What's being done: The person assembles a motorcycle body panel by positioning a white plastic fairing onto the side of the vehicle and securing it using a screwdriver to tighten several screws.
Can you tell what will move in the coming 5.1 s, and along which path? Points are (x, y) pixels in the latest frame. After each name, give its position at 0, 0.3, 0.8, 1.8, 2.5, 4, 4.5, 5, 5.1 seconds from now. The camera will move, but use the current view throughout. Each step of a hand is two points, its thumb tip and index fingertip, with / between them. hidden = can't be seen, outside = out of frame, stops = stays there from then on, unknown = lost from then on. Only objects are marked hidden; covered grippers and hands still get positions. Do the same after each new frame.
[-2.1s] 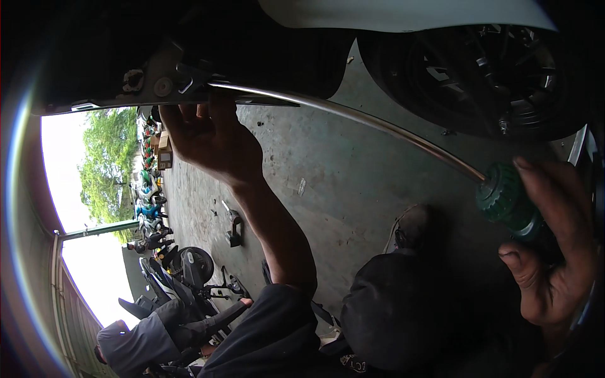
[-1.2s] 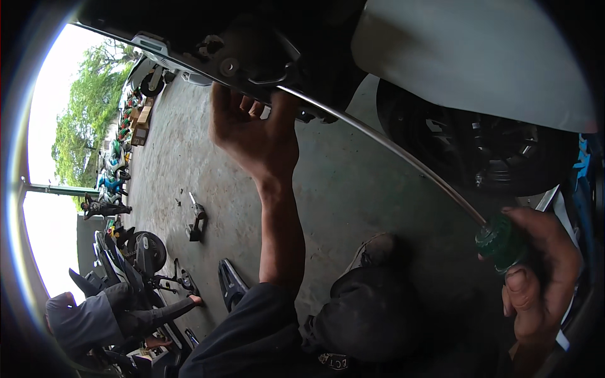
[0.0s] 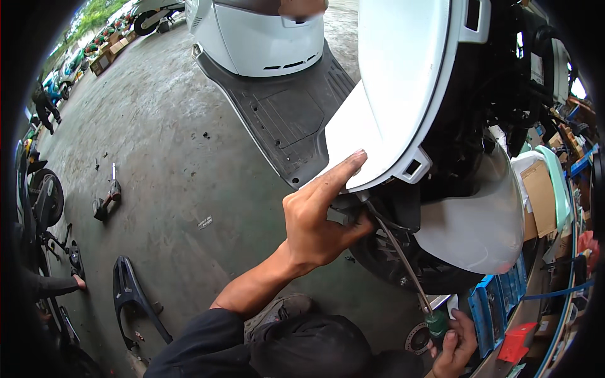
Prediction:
left hand: (358, 206)/(357, 156) (356, 206)/(351, 157) (354, 204)/(349, 157) (355, 207)/(351, 154) (363, 212)/(348, 155) (373, 216)/(349, 154) stops
right hand: (445, 329)/(456, 315) (440, 337)/(469, 314) (446, 328)/(462, 308) (454, 329)/(441, 320) (428, 337)/(459, 325) (447, 321)/(426, 313) (442, 331)/(440, 310) (434, 336)/(457, 317) (439, 334)/(451, 311)

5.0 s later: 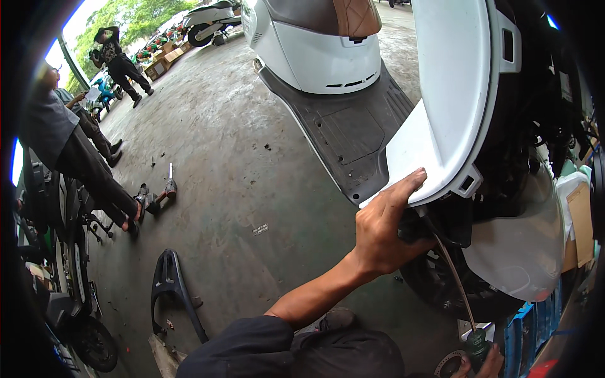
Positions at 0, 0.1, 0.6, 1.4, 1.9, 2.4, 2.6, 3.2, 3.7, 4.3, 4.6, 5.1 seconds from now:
green-handled long screwdriver: (474, 331) (465, 335) (472, 333) (462, 334) (466, 332) (472, 336) (462, 338) (460, 339) (444, 326) outside outside outside
scooter front wheel with grey fender: (465, 282) (465, 282) (465, 282) (465, 282) (465, 282) (465, 282) (465, 282) (465, 282) (465, 282) (465, 282) (456, 258) (418, 291)
left hand: (429, 234)/(419, 174) (430, 233)/(419, 173) (430, 236)/(418, 175) (428, 234)/(416, 174) (428, 234)/(412, 173) (427, 233)/(416, 174) (426, 234)/(414, 174) (421, 237)/(408, 175) (390, 197)/(361, 152) (478, 338)/(503, 330) (510, 307)/(518, 292) (453, 354)/(468, 339)
right hand: (466, 359)/(492, 341) (472, 358)/(487, 335) (463, 358)/(492, 343) (484, 350)/(478, 333) (468, 359)/(481, 343) (465, 362)/(496, 346) (475, 360)/(472, 341) (456, 368)/(478, 347) (461, 352)/(452, 337) unknown

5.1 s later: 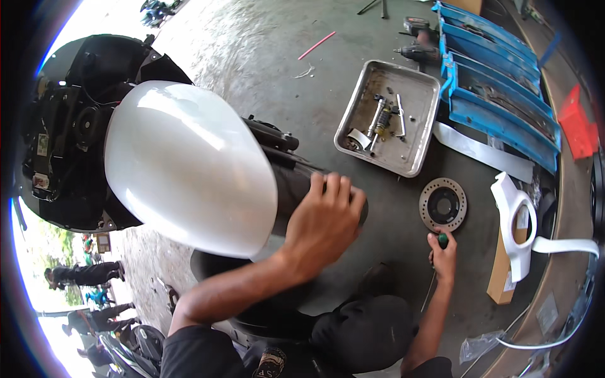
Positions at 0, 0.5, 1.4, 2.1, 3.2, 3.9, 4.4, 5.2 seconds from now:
green-handled long screwdriver: (439, 257) (420, 185) (464, 309) (533, 334) (349, 44) (369, 40) (381, 42) (375, 41)
scooter front wheel with grey fender: (288, 194) (267, 208) (238, 167) stops
metal parts tray: (388, 118) (376, 111) (313, 67) stops
left hand: (354, 220)/(346, 193) (336, 293)/(336, 275) outside/(266, 377) (276, 99)/(286, 114) (323, 76)/(319, 71) (313, 70)/(312, 68) (317, 78)/(315, 75) (308, 69)/(306, 70)
right hand: (429, 234)/(434, 229) (403, 166)/(409, 161) (448, 307)/(459, 296) (522, 318)/(513, 333) (337, 42)/(341, 46) (360, 23)/(365, 32) (376, 22)/(382, 32) (372, 23)/(379, 31)

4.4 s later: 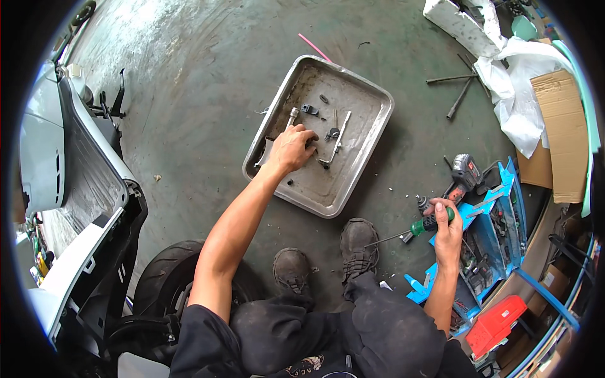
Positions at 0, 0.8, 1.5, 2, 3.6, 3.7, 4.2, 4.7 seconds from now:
green-handled long screwdriver: (414, 230) (410, 228) (346, 224) (334, 226) (244, 230) (242, 234) (266, 213) (349, 184)
small screw: hidden hidden (252, 172) (234, 180) (149, 204) (153, 199) (176, 178) hidden
left hand: (313, 150)/(314, 139) (309, 139)/(305, 132) (239, 169)/(247, 159) (222, 177)/(232, 169) (118, 217)/(110, 215) (117, 216)/(110, 215) (110, 223)/(112, 213) (113, 239)/(113, 210)
right hand: (440, 202)/(431, 203) (435, 204)/(430, 208) (343, 242)/(342, 221) (327, 247)/(328, 221) (250, 239)/(245, 227) (249, 242)/(245, 230) (276, 222)/(272, 208) (359, 189)/(355, 174)

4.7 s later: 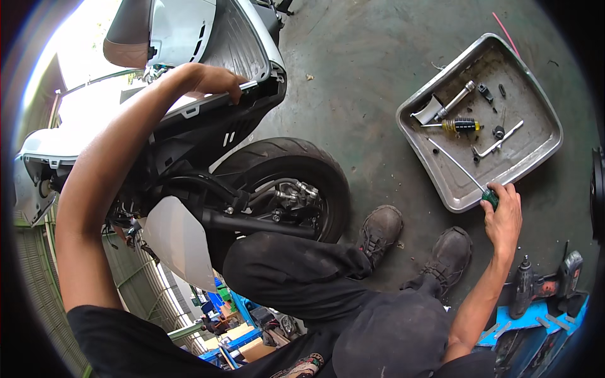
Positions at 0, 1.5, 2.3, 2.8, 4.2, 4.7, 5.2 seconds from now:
green-handled long screwdriver: (484, 192) (495, 125) (495, 125) (499, 133) (329, 171) (327, 168) (319, 180)
left hand: (235, 106)/(250, 84) (227, 111)/(251, 97) (243, 108)/(251, 97) (413, 146)/(414, 142) (263, 104)/(277, 95) (266, 104)/(278, 93) (268, 129)/(291, 115)
right hand: (489, 204)/(495, 187) (259, 110)/(258, 90) (434, 93)/(441, 77) (513, 143)/(509, 123) (324, 193)/(339, 187) (321, 189)/(340, 182) (315, 189)/(328, 189)

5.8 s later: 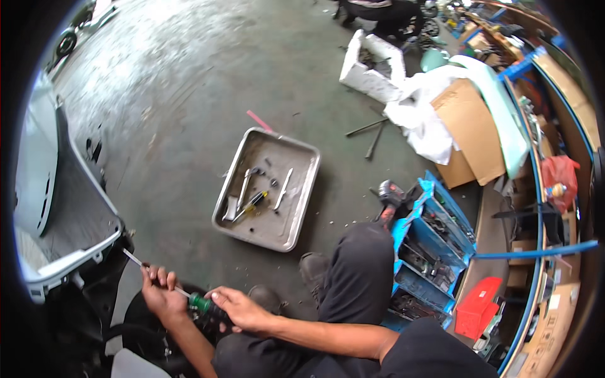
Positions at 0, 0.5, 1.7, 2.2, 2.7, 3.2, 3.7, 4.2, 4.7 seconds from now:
left hand: (139, 266)/(144, 262) (140, 260)/(147, 254) (140, 261)/(143, 250) (140, 260)/(143, 250) (144, 261)/(144, 249) (147, 260)/(147, 247) (144, 262)/(145, 249) (142, 263)/(143, 248) (144, 260)/(143, 244)
right hand: (211, 297)/(206, 300) (215, 291)/(207, 287) (212, 301)/(210, 286) (213, 301)/(209, 281) (217, 293)/(209, 288) (220, 295)/(213, 291) (220, 288)/(210, 294) (217, 291)/(205, 296) (218, 286)/(204, 294)

